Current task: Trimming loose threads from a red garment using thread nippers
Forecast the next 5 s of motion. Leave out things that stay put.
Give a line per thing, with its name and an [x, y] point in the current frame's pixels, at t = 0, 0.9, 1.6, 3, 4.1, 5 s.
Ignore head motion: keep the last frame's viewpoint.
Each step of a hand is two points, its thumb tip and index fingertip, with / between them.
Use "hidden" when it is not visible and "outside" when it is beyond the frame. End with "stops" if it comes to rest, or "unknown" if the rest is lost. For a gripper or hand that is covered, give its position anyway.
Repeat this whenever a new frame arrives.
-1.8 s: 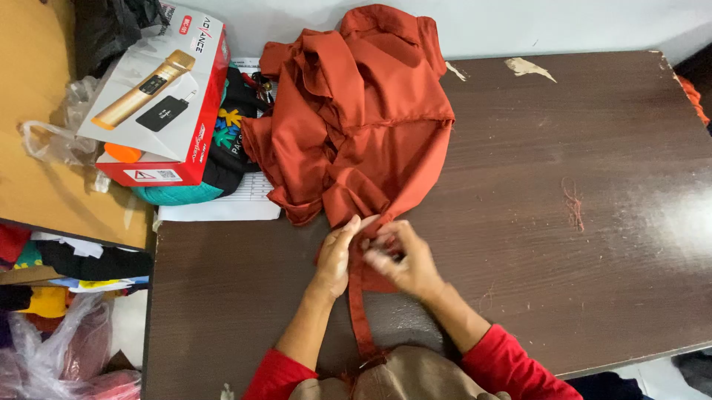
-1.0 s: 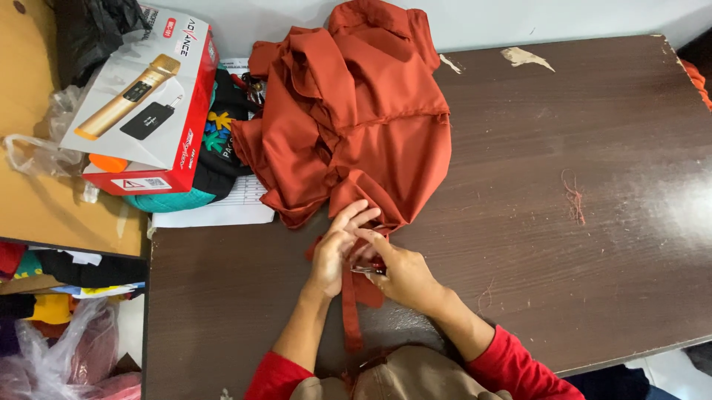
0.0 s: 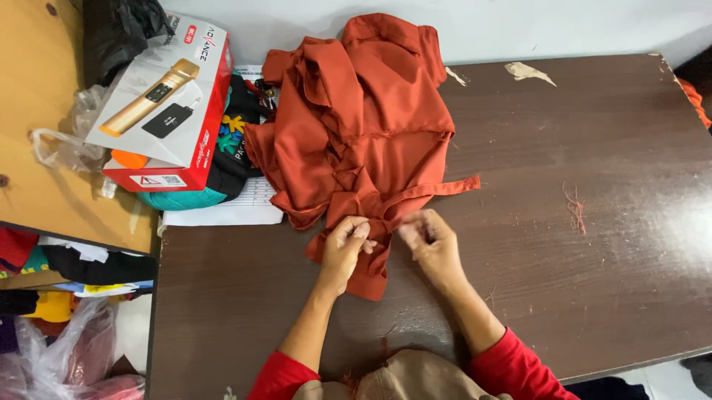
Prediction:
thread nippers: [426, 231] [409, 238] [410, 243] [425, 219] hidden [402, 234]
left hand: [365, 227]/[371, 222] [387, 237]/[380, 229] [381, 235]/[382, 226] [385, 236]/[382, 233] [384, 235]/[379, 230] [384, 236]/[379, 227]
right hand: [397, 227]/[402, 217] [393, 229]/[395, 232] [393, 238]/[385, 229] [404, 220]/[408, 229] [408, 229]/[400, 233] [393, 241]/[399, 229]

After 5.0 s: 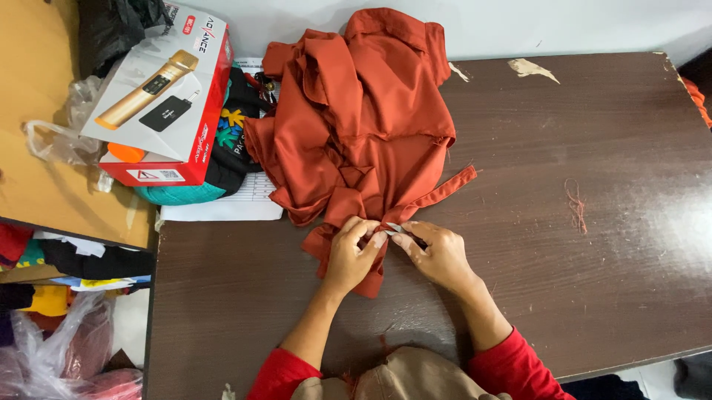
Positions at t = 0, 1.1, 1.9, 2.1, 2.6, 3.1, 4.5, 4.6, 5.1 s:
thread nippers: [403, 232] [417, 231] [435, 204] [434, 245] [444, 224] [449, 218] [413, 241] [411, 245] [419, 225]
left hand: [384, 234]/[380, 225] [387, 236]/[383, 226] [391, 240]/[385, 230] [386, 242]/[381, 233] [323, 214]/[311, 192] [388, 246]/[382, 241] [392, 245]/[393, 216] [401, 251]/[402, 219] [396, 244]/[392, 240]
right hand: [394, 239]/[400, 227] [394, 229]/[394, 224] [437, 216]/[436, 203] [415, 253]/[437, 265] [432, 227]/[428, 220] [434, 221]/[431, 218] [403, 256]/[397, 244] [397, 260]/[391, 244] [398, 242]/[396, 229]

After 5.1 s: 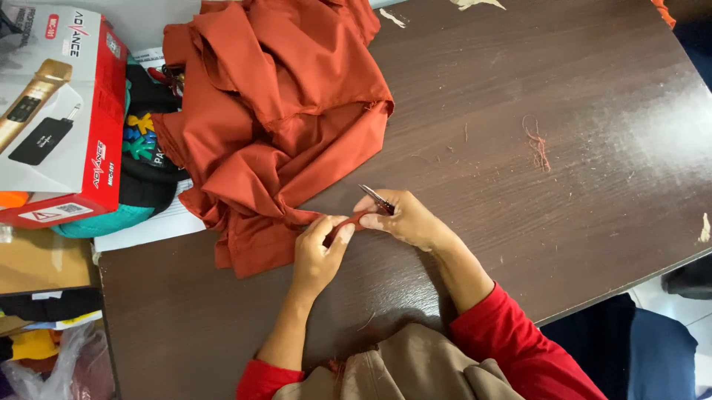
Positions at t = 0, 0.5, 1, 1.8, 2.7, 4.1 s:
thread nippers: [377, 200] [378, 218] [366, 214] [369, 207] [379, 197] [360, 220]
left hand: [355, 225]/[350, 222] [338, 215]/[340, 215] [326, 212]/[330, 210] [338, 223]/[337, 222] [336, 217]/[338, 213] [337, 221]/[343, 218]
right hand: [358, 222]/[354, 208] [360, 234]/[355, 232] [362, 226]/[362, 207] [357, 212]/[357, 225] [357, 204]/[356, 220] [352, 231]/[352, 218]

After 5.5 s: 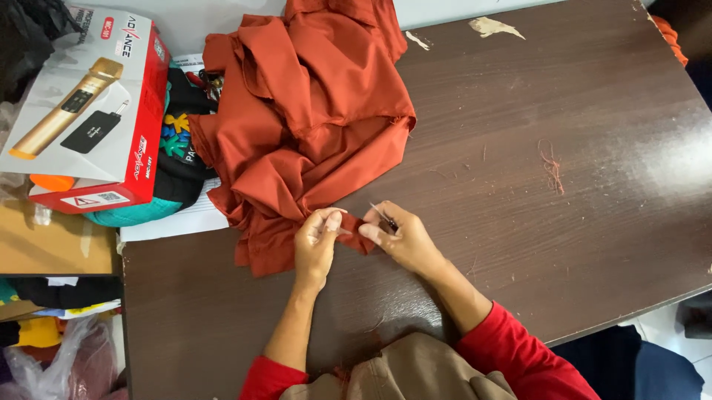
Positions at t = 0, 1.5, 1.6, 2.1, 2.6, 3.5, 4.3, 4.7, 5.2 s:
thread nippers: [385, 218] [371, 219] [369, 220] [371, 221] [368, 219] [400, 204] [398, 204] [391, 215] [387, 212]
left hand: [337, 214]/[344, 212] [338, 216]/[333, 207] [343, 216]/[340, 206] [349, 221]/[347, 209] [356, 224]/[355, 213] [364, 227]/[360, 222] [363, 227]/[361, 219] [365, 232]/[366, 223] [366, 233]/[365, 223]
right hand: [361, 230]/[365, 221] [365, 227]/[367, 211] [363, 229]/[366, 214] [365, 226]/[367, 216] [363, 228]/[367, 214] [379, 204]/[379, 209] [385, 210]/[381, 212] [375, 231]/[376, 212] [370, 220]/[372, 223]

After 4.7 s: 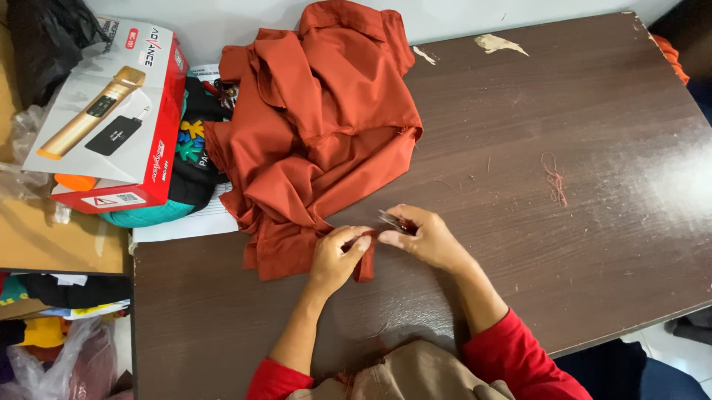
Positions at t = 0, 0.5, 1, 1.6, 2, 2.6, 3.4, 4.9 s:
thread nippers: [396, 222] [393, 219] [394, 215] [389, 224] [384, 232] [379, 235] [385, 230] [389, 228]
left hand: [371, 238]/[371, 229] [372, 239]/[371, 229] [363, 232]/[370, 227] [359, 235]/[362, 233] [355, 238]/[353, 234] [357, 240]/[356, 234] [360, 238]/[357, 227] [343, 224]/[343, 218]
right hand: [381, 237]/[381, 218] [376, 227]/[377, 229] [379, 223]/[380, 228] [384, 227]/[381, 231] [377, 243]/[379, 228] [371, 243]/[372, 230] [366, 239]/[368, 220] [373, 233]/[369, 215]

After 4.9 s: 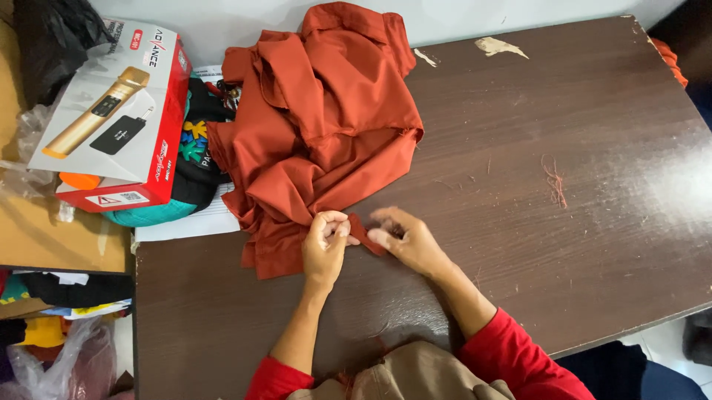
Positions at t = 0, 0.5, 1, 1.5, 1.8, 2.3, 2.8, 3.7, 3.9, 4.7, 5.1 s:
thread nippers: [389, 229] [458, 189] [452, 188] [401, 217] [392, 225] [401, 215] [398, 218] [393, 247] [389, 257] [392, 221] [376, 231]
left hand: [344, 225]/[343, 219] [354, 227]/[357, 219] [332, 225]/[330, 221] [349, 226]/[342, 213] [347, 224]/[339, 205] [366, 236]/[357, 209] [368, 240]/[375, 223] [355, 234]/[356, 210] [354, 237]/[356, 215] [350, 231]/[352, 206] [350, 234]/[352, 209]
right hand: [373, 234]/[370, 216] [444, 187]/[432, 188] [437, 186]/[427, 189] [374, 223]/[372, 223] [374, 240]/[377, 237] [380, 222]/[379, 223] [382, 231]/[378, 230] [377, 261]/[369, 261] [375, 273]/[368, 277] [376, 229]/[381, 212] [368, 242]/[372, 224]

